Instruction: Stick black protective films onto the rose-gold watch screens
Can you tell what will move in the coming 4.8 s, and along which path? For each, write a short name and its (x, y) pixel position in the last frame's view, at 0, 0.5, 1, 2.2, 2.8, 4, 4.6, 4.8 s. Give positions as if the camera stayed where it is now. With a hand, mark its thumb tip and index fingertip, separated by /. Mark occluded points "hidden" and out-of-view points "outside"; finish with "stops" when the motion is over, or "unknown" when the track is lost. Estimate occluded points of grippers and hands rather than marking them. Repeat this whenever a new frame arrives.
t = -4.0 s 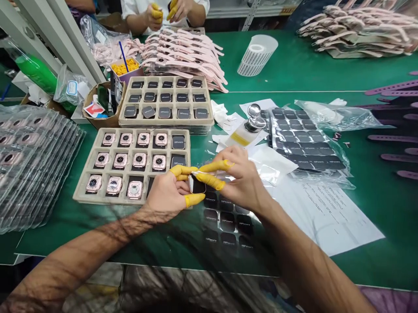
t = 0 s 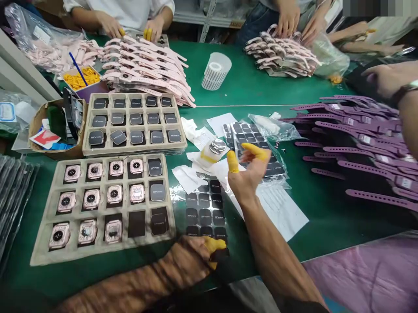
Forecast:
rose-gold watch body: hidden (214, 245) (183, 227) (239, 242) (232, 233) (195, 223) stops
small white wipe: (188, 178) (201, 176) (182, 211) (212, 188) stops
clear sheet of black films: (204, 209) (204, 209) (204, 209) (204, 209) (203, 217) (208, 242) stops
right hand: (223, 157)/(231, 150) (202, 178)/(206, 182) (187, 215)/(186, 217) (229, 258)/(230, 243) (224, 244)/(223, 236) (193, 222)/(196, 205) stops

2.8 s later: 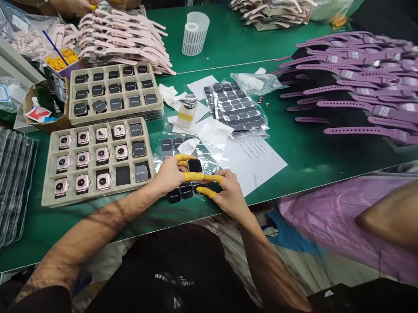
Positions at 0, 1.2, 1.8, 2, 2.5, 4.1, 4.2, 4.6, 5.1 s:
rose-gold watch body: (195, 165) (164, 160) (164, 161) (164, 162) (161, 158) hidden hidden hidden (120, 179)
rose-gold watch body: (121, 152) (121, 152) (121, 152) (121, 152) (121, 152) (150, 165) (154, 169) (154, 153) (152, 162)
small white wipe: (189, 146) (189, 146) (189, 146) (189, 146) (189, 146) (189, 146) (189, 146) (189, 146) (151, 168)
clear sheet of black films: (185, 172) (180, 181) stops
black protective film: hidden (163, 159) (163, 160) (163, 161) (161, 157) hidden hidden hidden (119, 178)
left hand: (205, 180)/(198, 161) (170, 170)/(166, 152) (170, 170)/(166, 151) (170, 170)/(166, 151) (170, 163)/(165, 151) (161, 174)/(159, 160) (159, 173)/(159, 165) (160, 164)/(153, 143) (163, 174)/(157, 151)
right hand: (200, 187)/(200, 182) (162, 160)/(167, 151) (160, 159)/(167, 152) (160, 159)/(167, 153) (163, 150)/(167, 145) (161, 170)/(159, 171) (167, 175)/(167, 172) (198, 192)/(203, 184) (160, 162)/(157, 159)

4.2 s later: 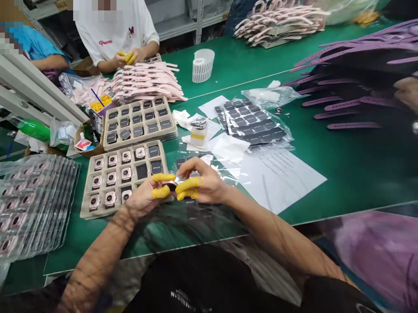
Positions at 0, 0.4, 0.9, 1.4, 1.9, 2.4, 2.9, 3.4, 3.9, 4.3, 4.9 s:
rose-gold watch body: (170, 186) (166, 171) (162, 180) (164, 180) (196, 176) (195, 171) (183, 169) (176, 181) stops
small white wipe: (206, 159) (206, 159) (167, 185) (174, 183) (198, 157) (198, 157) hidden hidden hidden hidden hidden
clear sheet of black films: (197, 198) (197, 198) (197, 198) (197, 198) (197, 198) (196, 191) stops
black protective film: hidden hidden hidden hidden hidden hidden (195, 163) (174, 181) stops
left hand: (174, 189)/(174, 182) (175, 181)/(169, 162) (178, 191)/(173, 168) (179, 187)/(173, 169) (212, 194)/(202, 172) (212, 175)/(201, 166) (196, 182)/(187, 162) (183, 189)/(178, 172) stops
right hand: (181, 192)/(181, 188) (217, 209)/(221, 201) (175, 179)/(172, 176) (166, 174)/(169, 173) (211, 218)/(206, 205) (212, 202)/(202, 203) (202, 158)/(207, 152) (173, 177)/(181, 173) (173, 181)/(180, 173) (173, 180)/(179, 173) (174, 177)/(181, 166)

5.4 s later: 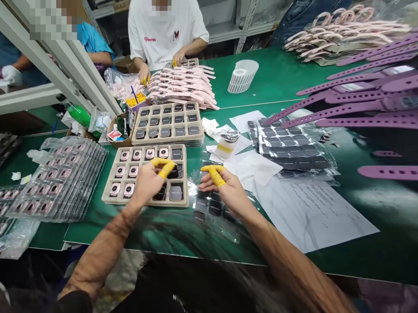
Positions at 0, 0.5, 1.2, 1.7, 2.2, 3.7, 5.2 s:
rose-gold watch body: (150, 153) (163, 153) (209, 183) (196, 184) (193, 189) (218, 184) (221, 186)
clear sheet of black films: (216, 202) (216, 202) (216, 202) (216, 202) (216, 202) (218, 192) (213, 196)
black protective film: (178, 178) (161, 169) stops
left hand: (175, 167)/(173, 165) (163, 154)/(164, 151) (206, 185)/(202, 175) (203, 193)/(199, 170) (208, 199)/(201, 175) (233, 190)/(229, 179) (234, 196)/(225, 178)
right hand: (205, 169)/(203, 171) (205, 175)/(204, 173) (205, 181)/(202, 178) (229, 204)/(232, 213) (237, 172)/(241, 172) (202, 211)/(204, 206) (254, 245)/(255, 240)

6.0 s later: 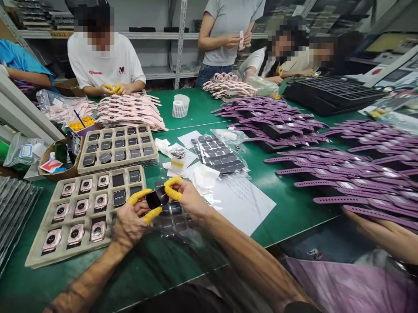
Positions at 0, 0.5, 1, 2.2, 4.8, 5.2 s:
rose-gold watch body: (153, 201) (156, 204) (156, 204) (150, 205) (119, 179) (119, 179)
rose-gold watch body: (103, 181) (103, 181) (103, 181) (103, 181) (164, 190) (165, 194)
black protective film: (162, 194) (156, 203) (157, 204) (150, 203) (119, 179) (119, 179)
left hand: (159, 211)/(150, 192) (162, 214)/(156, 195) (163, 215)/(157, 197) (157, 203)/(151, 198) (173, 204)/(168, 183) (173, 206)/(170, 189)
right hand: (162, 190)/(164, 188) (157, 198)/(162, 197) (155, 200)/(161, 198) (167, 187)/(167, 185) unknown

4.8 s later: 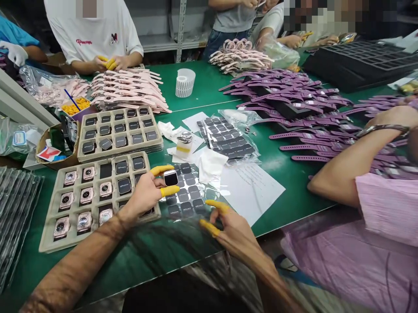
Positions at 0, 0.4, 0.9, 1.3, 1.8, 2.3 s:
rose-gold watch body: (170, 178) (170, 182) (167, 180) (174, 182) (188, 175) (174, 178)
black protective film: hidden hidden hidden hidden (196, 201) (184, 174)
left hand: (181, 192)/(174, 170) (180, 194)/(176, 176) (178, 194)/(174, 177) (190, 193)/(182, 174) (205, 181)/(195, 172) (183, 189)/(181, 170)

